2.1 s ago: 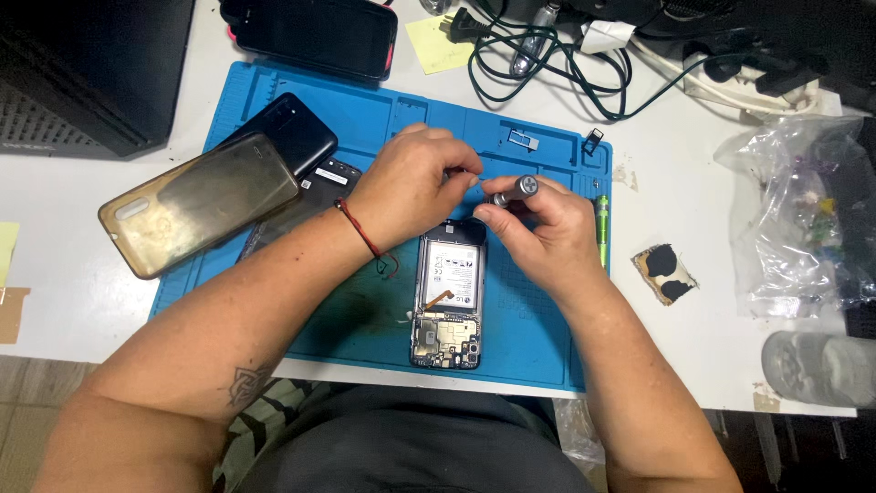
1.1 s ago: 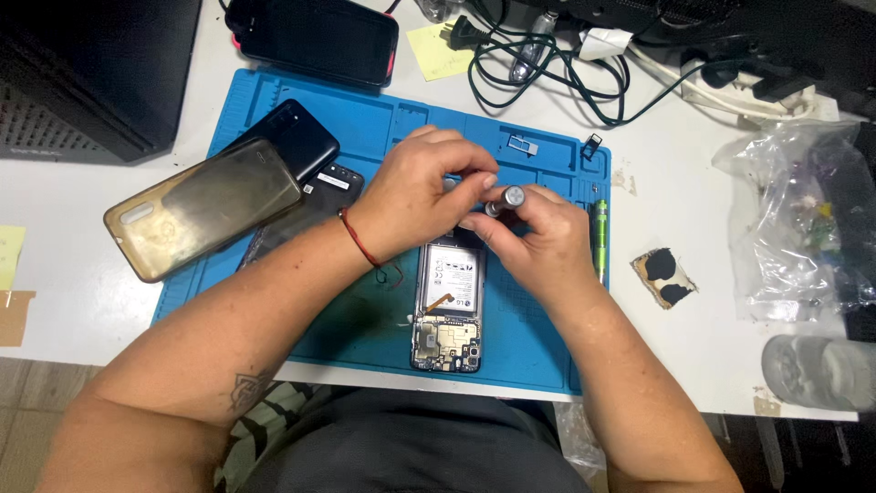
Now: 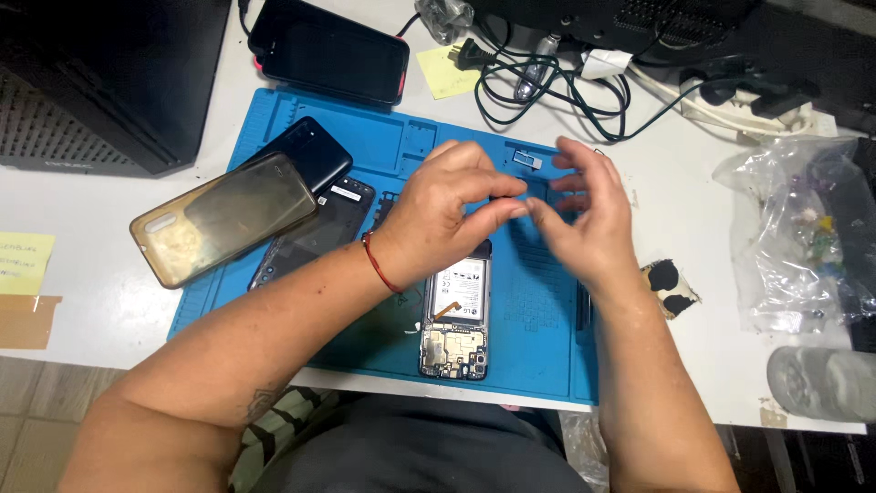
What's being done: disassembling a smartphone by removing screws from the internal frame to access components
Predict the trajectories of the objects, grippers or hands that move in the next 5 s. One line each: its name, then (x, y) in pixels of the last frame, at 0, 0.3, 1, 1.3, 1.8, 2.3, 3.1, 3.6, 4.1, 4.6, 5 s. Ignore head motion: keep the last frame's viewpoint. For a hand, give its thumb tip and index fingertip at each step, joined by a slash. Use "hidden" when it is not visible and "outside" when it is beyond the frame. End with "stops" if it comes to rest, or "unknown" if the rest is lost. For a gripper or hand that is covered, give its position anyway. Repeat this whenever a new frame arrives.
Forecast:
silver precision screwdriver: (509, 205) (507, 213) (534, 195) (537, 197) (519, 225) (505, 226) (502, 233) (504, 225) (505, 219) stops
left hand: (523, 205)/(527, 190) (525, 213)/(535, 194) (491, 222)/(500, 205) (494, 218)/(497, 215) (475, 188)/(481, 186) (466, 190)/(470, 190) (526, 241)/(531, 228) (523, 229)/(525, 218) (525, 222)/(528, 213) (522, 210)/(526, 205) (526, 217)/(529, 205)
right hand: (529, 202)/(565, 142) (481, 222)/(494, 220) (508, 205)/(523, 185) (510, 202)/(525, 183) (494, 234)/(504, 218) (485, 233)/(493, 222) (473, 245)/(486, 224) (485, 257)/(502, 179) (467, 263)/(510, 158) (467, 236)/(528, 136) (469, 250)/(480, 207)

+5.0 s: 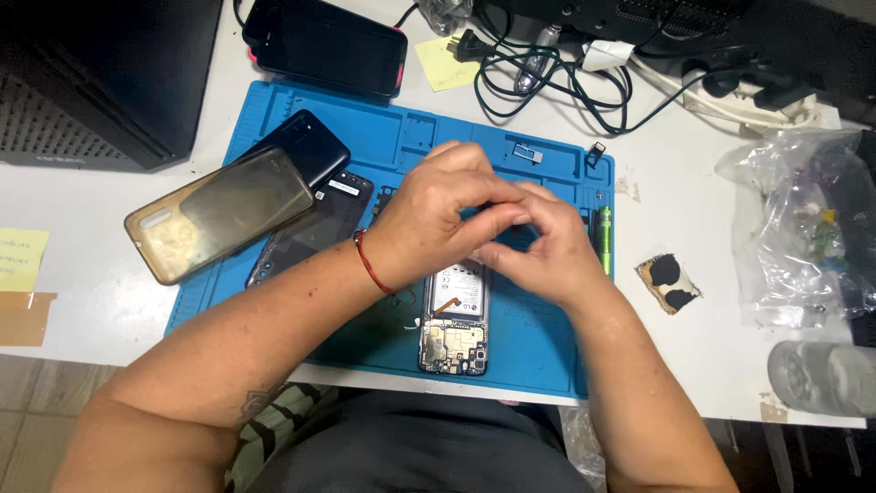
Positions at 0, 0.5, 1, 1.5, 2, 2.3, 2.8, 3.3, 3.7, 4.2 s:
silver precision screwdriver: (506, 210) (532, 201) (534, 198) (532, 200) (531, 201) (530, 201) (523, 208) (540, 198) (513, 207) (501, 208)
left hand: (525, 212)/(529, 200) (478, 213)/(483, 212) (462, 243)/(461, 245) (461, 242)/(461, 242) (464, 241)/(467, 241) (463, 236)/(467, 237) (464, 236)/(469, 237) (476, 193)/(474, 196) (440, 217)/(433, 216) (441, 228)/(431, 228)
right hand: (468, 246)/(479, 203) (498, 216)/(514, 193) (502, 212)/(517, 189) (501, 216)/(517, 196) (501, 215)/(518, 195) (501, 215)/(518, 195) (495, 224)/(511, 215) (511, 209)/(526, 190) (485, 216)/(494, 197) (474, 218)/(483, 198)

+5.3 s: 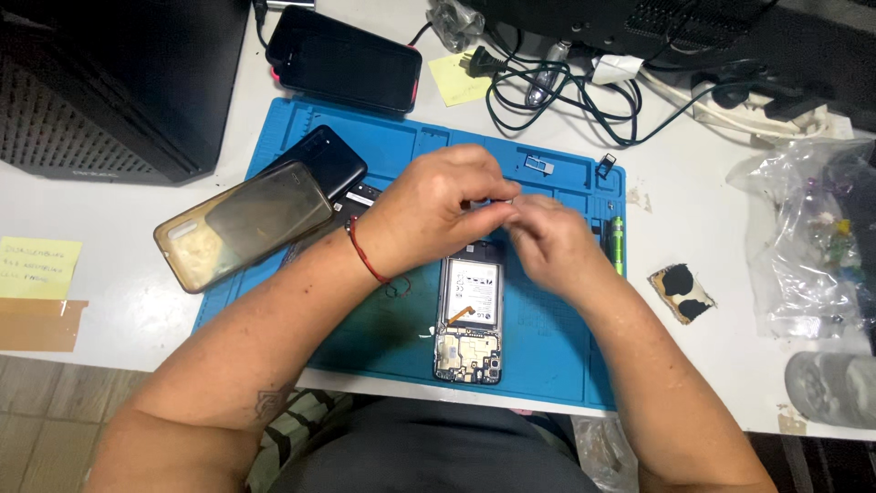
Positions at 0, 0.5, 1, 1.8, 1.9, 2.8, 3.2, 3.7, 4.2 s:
silver precision screwdriver: (498, 205) (501, 200) (507, 201) (498, 200) (501, 203) (532, 196) (532, 198) (525, 204) (521, 205)
left hand: (515, 207)/(515, 194) (514, 199)/(519, 189) (520, 200)/(522, 188) (516, 194)/(522, 182) (522, 202)/(526, 185) (472, 239)/(467, 238) (469, 230)/(466, 232) (471, 228)/(474, 228) (476, 231)/(470, 231)
right hand: (503, 221)/(496, 221) (512, 203)/(549, 146) (482, 220)/(506, 182) (486, 228)/(501, 169) (474, 229)/(487, 219) (503, 208)/(516, 187) (505, 209)/(516, 187) (499, 218)/(509, 201) (496, 221)/(513, 214)

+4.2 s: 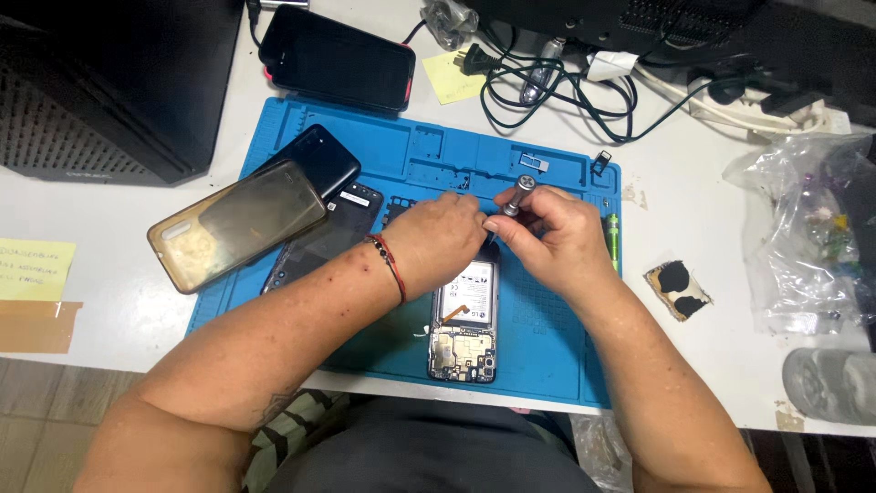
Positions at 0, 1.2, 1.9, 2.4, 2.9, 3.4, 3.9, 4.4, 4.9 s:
silver precision screwdriver: (515, 203) (492, 228) (488, 229) (486, 231) (478, 224) (475, 211) (477, 206) (478, 205) (490, 213)
left hand: (470, 230)/(465, 230) (448, 241)/(434, 235) (447, 241)/(433, 238) (448, 239)/(435, 236) (500, 243)/(499, 222) (501, 228)/(498, 209) (506, 219)/(497, 202) (502, 217)/(499, 200) (485, 176)/(494, 165)
right hand: (489, 219)/(506, 212) (465, 242)/(472, 225) (460, 243)/(468, 227) (457, 246)/(468, 227) (447, 244)/(469, 231) (469, 245)/(482, 177) (447, 266)/(501, 144) (448, 258)/(483, 167) (467, 233)/(481, 217)

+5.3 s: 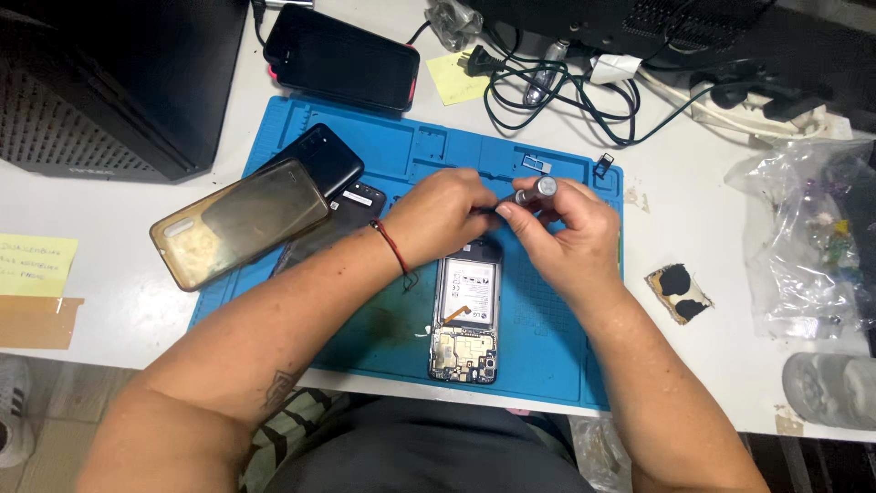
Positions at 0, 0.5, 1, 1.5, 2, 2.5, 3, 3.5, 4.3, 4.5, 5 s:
silver precision screwdriver: (526, 196) (535, 198) (491, 219) (485, 218) (475, 201) (475, 198) (475, 197) (471, 188) (496, 190) (521, 178) (528, 180)
left hand: (488, 217)/(498, 209) (480, 211)/(484, 213) (443, 194)/(439, 202) (439, 221)/(436, 225) (501, 194)/(494, 185) (495, 207)/(496, 193) (500, 207)/(496, 191) (494, 192)/(492, 182) (486, 164)/(490, 152) (483, 201)/(492, 180) (483, 211)/(490, 209)
right hand: (504, 204)/(518, 185) (513, 204)/(528, 184) (471, 230)/(475, 212) (466, 227)/(471, 209) (461, 220)/(464, 218) (448, 227)/(469, 189) (450, 223)/(481, 150) (457, 224)/(492, 139) (473, 205)/(483, 193) (500, 191)/(509, 175) (507, 188)/(516, 173)

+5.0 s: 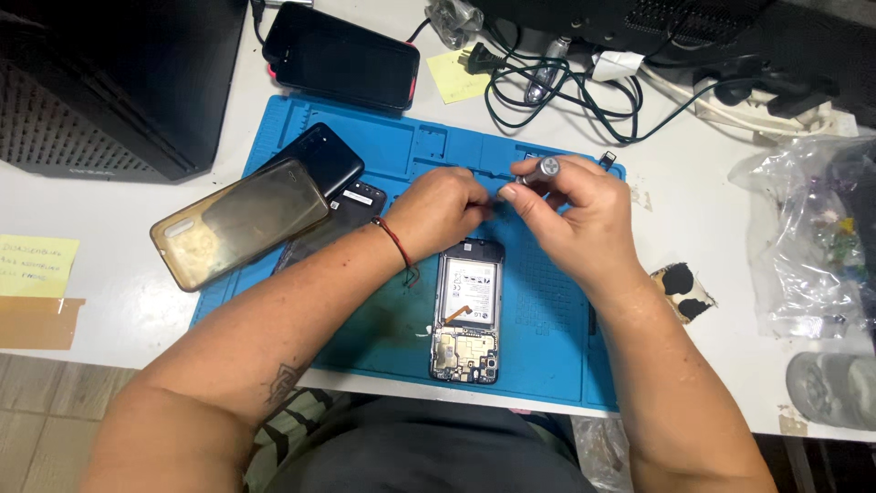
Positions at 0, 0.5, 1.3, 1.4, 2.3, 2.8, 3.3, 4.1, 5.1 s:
silver precision screwdriver: (528, 178) (477, 222) (473, 222) (472, 223) (473, 210) (473, 205) (469, 202) (482, 207) (552, 180)
left hand: (484, 209)/(491, 207) (466, 188)/(471, 187) (467, 192)/(468, 195) (467, 192)/(468, 194) (485, 220)/(497, 206) (485, 216)/(487, 205) (481, 202)/(480, 196) (493, 201)/(494, 176) (475, 190)/(488, 188)
right hand: (507, 186)/(516, 171) (457, 233)/(460, 218) (451, 235)/(457, 220) (449, 235)/(454, 221) (474, 238)/(461, 209) (500, 215)/(512, 135) (471, 238)/(493, 138) (462, 230)/(466, 225) (535, 192)/(544, 163)

